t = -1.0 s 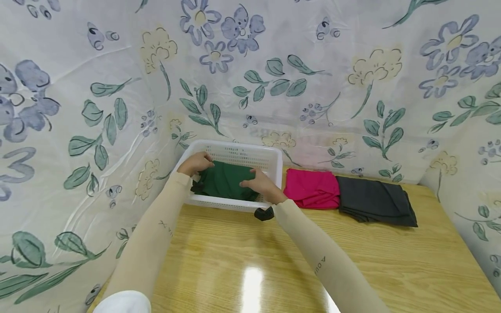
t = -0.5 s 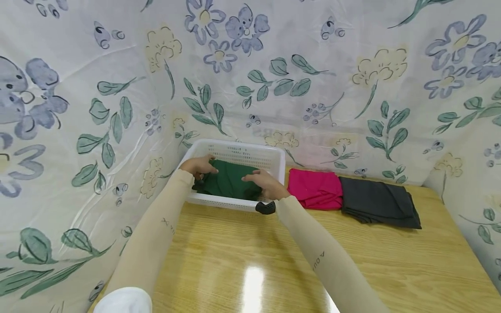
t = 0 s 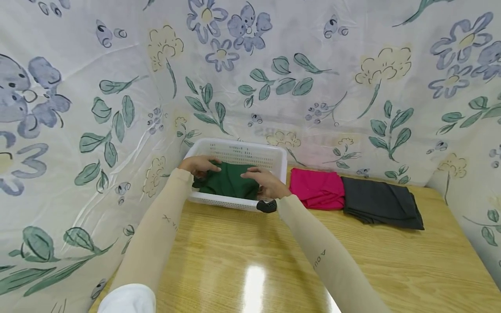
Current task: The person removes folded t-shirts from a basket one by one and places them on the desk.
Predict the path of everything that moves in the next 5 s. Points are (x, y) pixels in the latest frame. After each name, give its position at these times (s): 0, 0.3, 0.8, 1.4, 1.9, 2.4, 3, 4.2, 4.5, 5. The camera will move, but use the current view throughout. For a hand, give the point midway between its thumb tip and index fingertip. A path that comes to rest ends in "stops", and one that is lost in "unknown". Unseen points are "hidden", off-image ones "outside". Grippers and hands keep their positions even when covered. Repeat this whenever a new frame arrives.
folded dark green t-shirt: (230, 181) (231, 182) (231, 179) (233, 174) (240, 171) (253, 169) (275, 174) (324, 197) (333, 205) (344, 221)
left hand: (209, 166) (211, 170) (212, 168) (211, 162) (215, 159) (226, 158) (246, 163) (292, 185) (301, 194) (312, 210)
right hand: (232, 173) (233, 176) (234, 174) (236, 168) (245, 164) (260, 164) (282, 168) (331, 192) (338, 201) (348, 215)

